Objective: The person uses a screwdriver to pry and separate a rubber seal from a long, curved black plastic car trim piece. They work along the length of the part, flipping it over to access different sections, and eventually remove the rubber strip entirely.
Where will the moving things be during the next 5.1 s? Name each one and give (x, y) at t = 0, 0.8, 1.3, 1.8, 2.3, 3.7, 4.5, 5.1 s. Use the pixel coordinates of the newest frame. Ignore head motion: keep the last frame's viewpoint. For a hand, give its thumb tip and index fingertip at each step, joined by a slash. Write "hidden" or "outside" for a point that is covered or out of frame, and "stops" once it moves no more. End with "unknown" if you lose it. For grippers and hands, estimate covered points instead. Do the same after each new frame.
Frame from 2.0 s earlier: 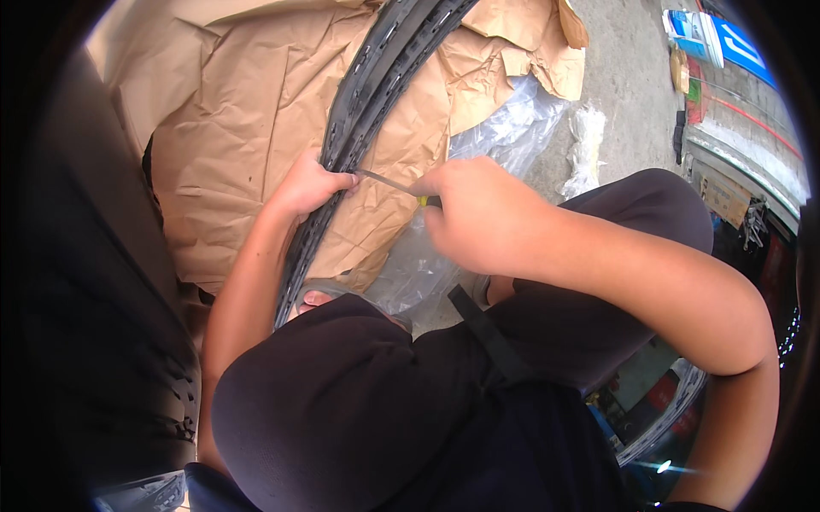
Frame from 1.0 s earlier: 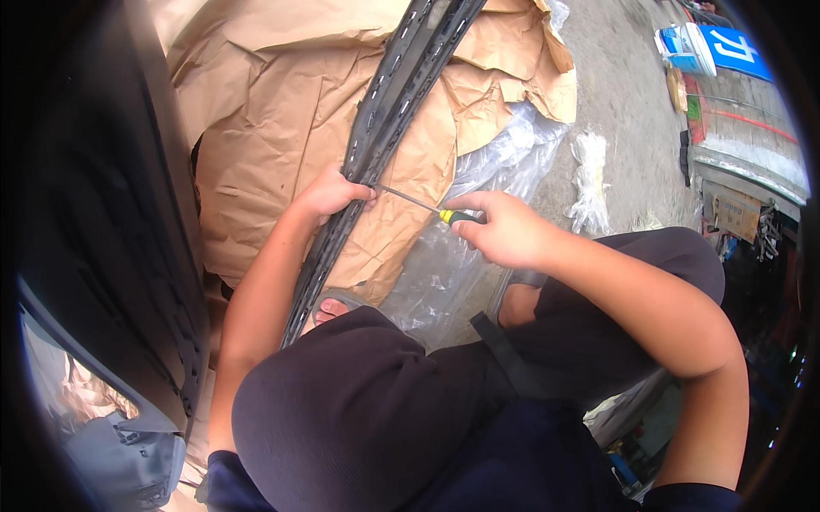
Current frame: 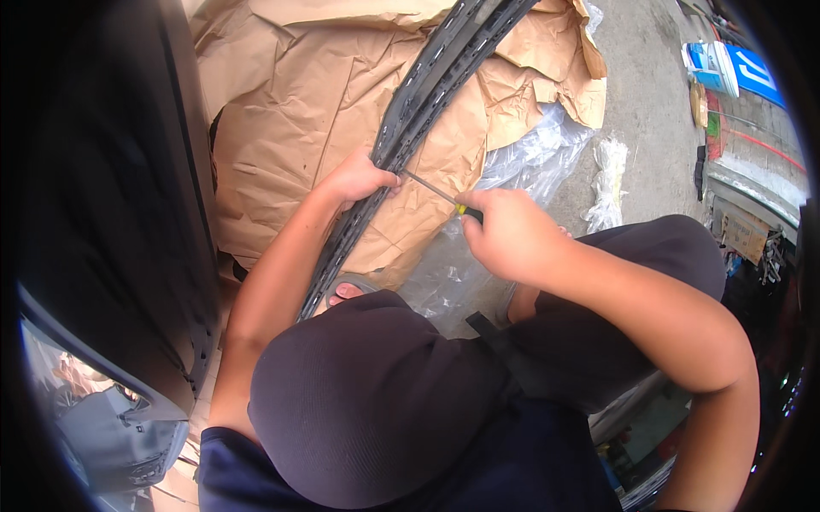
long curved black plastic car trim: (365, 205) (365, 206) (366, 204) (359, 202) (359, 216) (286, 318) (309, 302) (357, 243)
green and yellow handled screwdriver: (460, 207) (446, 197) (447, 205) (510, 170) (550, 150) (551, 157) stops
left hand: (399, 181)/(399, 176) (399, 185)/(400, 175) (397, 184)/(400, 175) (391, 179)/(394, 171) (394, 165)/(385, 183) (370, 293)/(335, 289) (352, 320)/(331, 294) (392, 221)/(370, 210)
right hand: (467, 220)/(464, 200) (458, 205)/(454, 201) (464, 223)/(462, 225) (542, 183)/(535, 175) (581, 157)/(569, 143) (423, 149)/(411, 95) (437, 170)/(438, 103) (426, 134)/(426, 129)

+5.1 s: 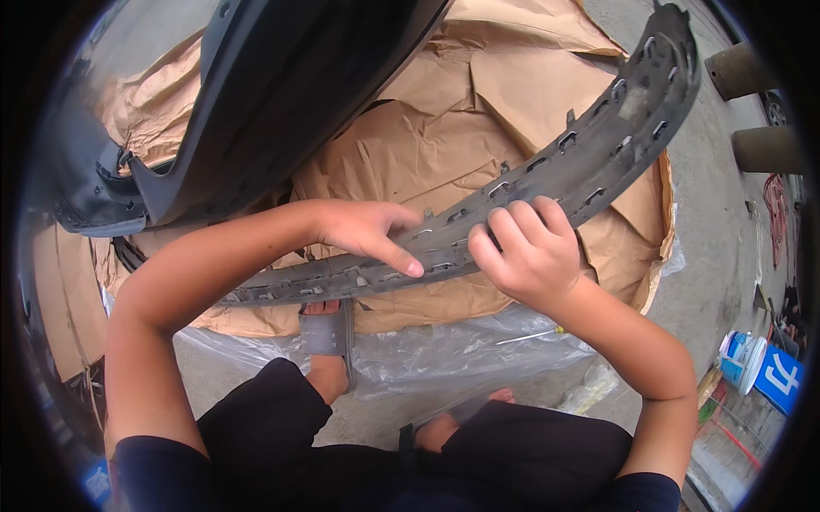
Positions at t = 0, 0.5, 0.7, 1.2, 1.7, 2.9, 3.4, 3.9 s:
long curved black plastic car trim: (384, 266) (425, 254) (428, 259) (433, 271) (453, 296) (435, 282) stops
green and yellow handled screwdriver: (556, 329) (556, 329) (556, 329) (556, 329) (556, 329) (556, 329) (561, 336) (569, 372)
left hand: (418, 277)/(410, 259) (430, 281)/(420, 256) (436, 284)/(428, 258) (437, 293)/(428, 261) (443, 312)/(439, 284) (467, 276)/(461, 263) (472, 274)/(466, 264) (472, 268)/(463, 256)
right hand: (492, 245)/(496, 240) (523, 299)/(531, 290) (551, 293)/(557, 292) (557, 330)/(556, 322) (490, 309)/(493, 285) (535, 350)/(532, 339) (578, 334)/(576, 327) (571, 391)/(573, 370)

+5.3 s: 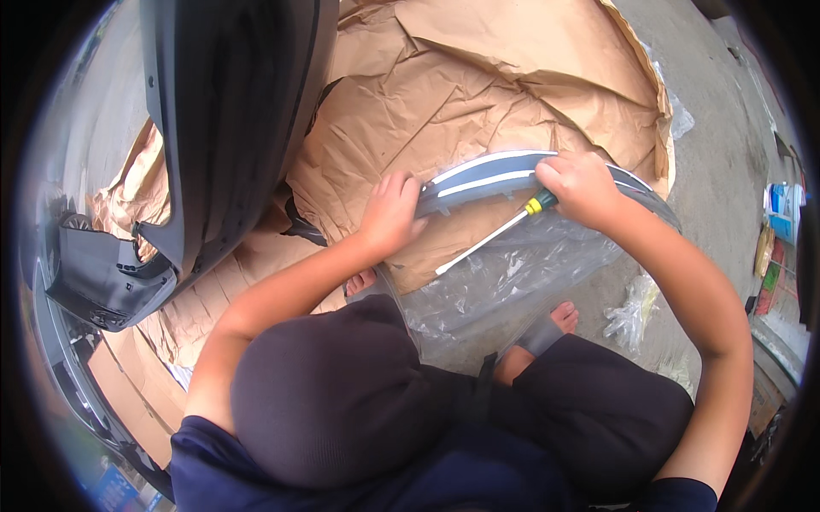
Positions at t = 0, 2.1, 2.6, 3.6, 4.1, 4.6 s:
long curved black plastic car trim: (436, 196) (405, 234) (407, 242) (413, 242) stops
green and yellow handled screwdriver: (530, 207) (442, 188) (427, 177) (450, 194) (443, 166) (478, 172)
left hand: (425, 217)/(422, 185) (446, 210)/(450, 205) (455, 218)/(460, 214) (457, 219)/(462, 216) (457, 220)/(462, 214) (458, 217)/(465, 206)
right hand: (554, 188)/(551, 182) (488, 235)/(488, 230) (481, 243)/(481, 238) (501, 251)/(496, 238) (507, 208)/(503, 206) (533, 212)/(522, 200)

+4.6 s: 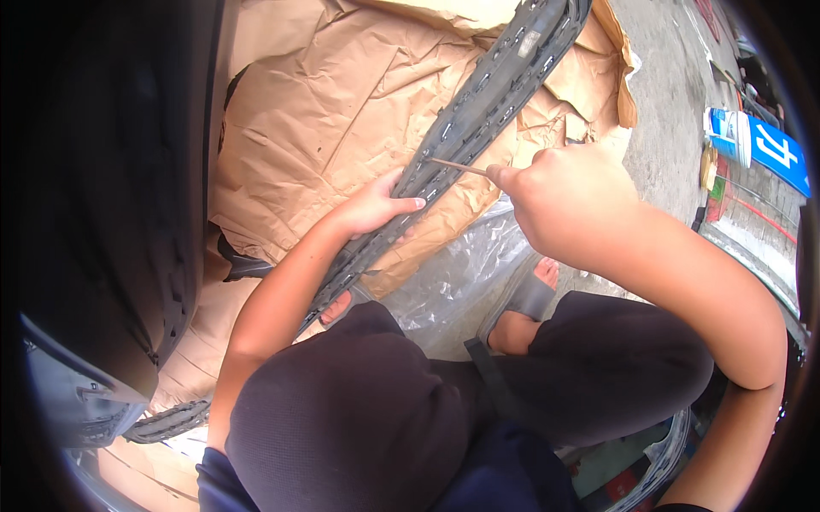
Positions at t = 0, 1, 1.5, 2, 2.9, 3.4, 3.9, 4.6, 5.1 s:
long curved black plastic car trim: (378, 237) (378, 239) (378, 238) (377, 238) (378, 234) (390, 231) (409, 208) (418, 178) (422, 164)
green and yellow handled screwdriver: (488, 174) (485, 171) (533, 152) (529, 154) (528, 150) (614, 178) (613, 204) (624, 203) (646, 191)
left hand: (423, 202)/(423, 185) (425, 202)/(425, 181) (422, 202)/(422, 175) (422, 201)/(422, 178) (419, 201)/(418, 180) (430, 211)/(428, 182) (433, 212)/(430, 176) (433, 138)/(447, 133) (486, 131)/(467, 126)
right hand: (538, 202)/(516, 184) (513, 182)/(502, 178) (569, 177)/(548, 154) (560, 178)/(539, 154) (546, 163)/(542, 159) (637, 216)/(621, 172) (638, 257)/(620, 210) (631, 272)/(631, 208) (663, 251)/(655, 202)

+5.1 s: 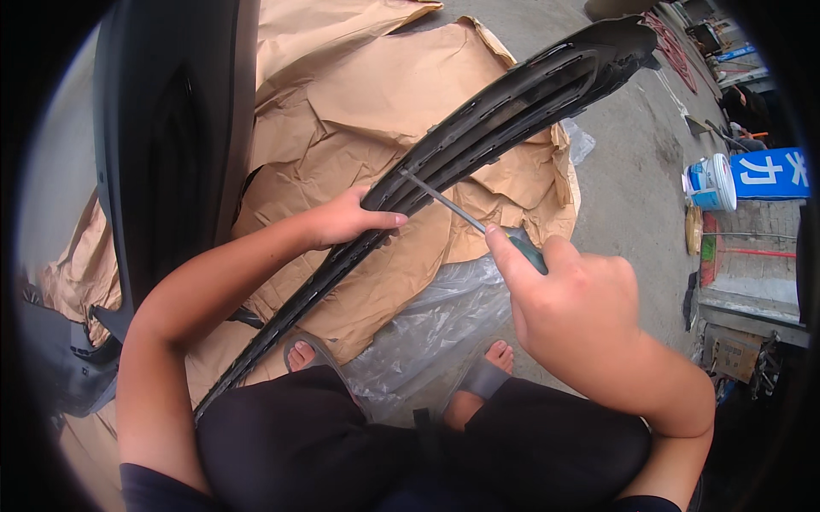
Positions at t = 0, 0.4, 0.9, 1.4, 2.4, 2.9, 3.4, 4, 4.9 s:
long curved black plastic car trim: (359, 246) (351, 261) (352, 260) (354, 275) (359, 276) (358, 277) (361, 260) (374, 267) (263, 363)
green and yellow handled screwdriver: (489, 232) (489, 241) (529, 279) (520, 268) (512, 258) (504, 261) (506, 235) (650, 118) (603, 169)
left hand: (402, 220)/(398, 220) (400, 229)/(397, 224) (388, 235)/(397, 226) (396, 249)/(405, 237) (395, 244)/(407, 228) (397, 243)/(407, 230) (397, 217)/(406, 208) (403, 231)/(421, 215) (441, 218)/(449, 208)
right hand: (530, 284)/(498, 239) (523, 280)/(499, 240) (564, 313)/(538, 268) (560, 316)/(532, 266) (561, 313)/(525, 259) (551, 324)/(514, 266) (546, 292)/(516, 240) (611, 137)/(607, 143) (570, 116)/(564, 113)

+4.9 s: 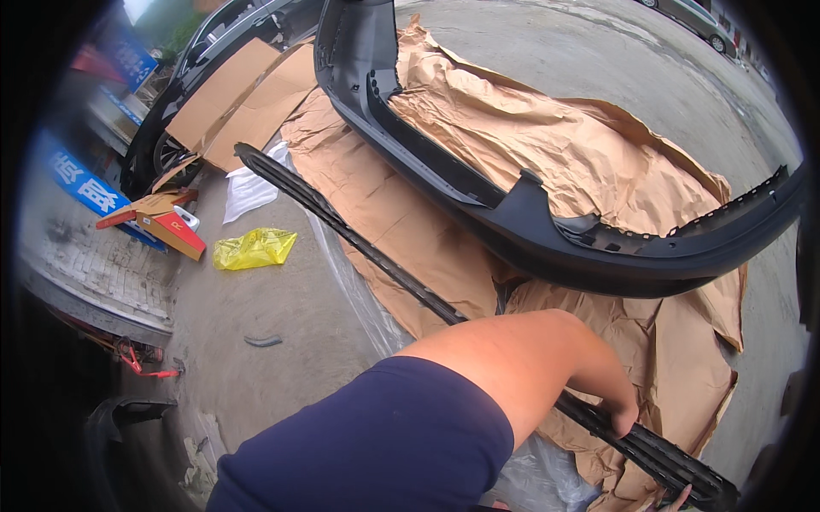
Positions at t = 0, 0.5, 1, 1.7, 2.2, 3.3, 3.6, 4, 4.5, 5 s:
long curved black plastic car trim: (448, 314) (586, 416) (610, 436) (606, 413) (603, 410) (597, 402) (601, 405) stops
green and yellow handled screwdriver: outside outside outside outside (636, 509) (640, 508) (641, 503) (643, 497) (645, 491) (637, 492)
left hand: (606, 438)/(610, 439) (591, 433)/(594, 430) (645, 491)/(656, 493) (653, 464)/(658, 464) (643, 456)/(650, 450) (639, 443)/(653, 436) (642, 446)/(653, 437) (652, 444)/(652, 438) (649, 439)/(652, 432) (651, 433)/(654, 426)
right hand: (689, 486)/(689, 481) (669, 496)/(672, 494) (674, 505)/(675, 503) outside outside outside outside/(642, 508) outside/(641, 504) (625, 509)/(635, 501) (632, 502)/(632, 494)

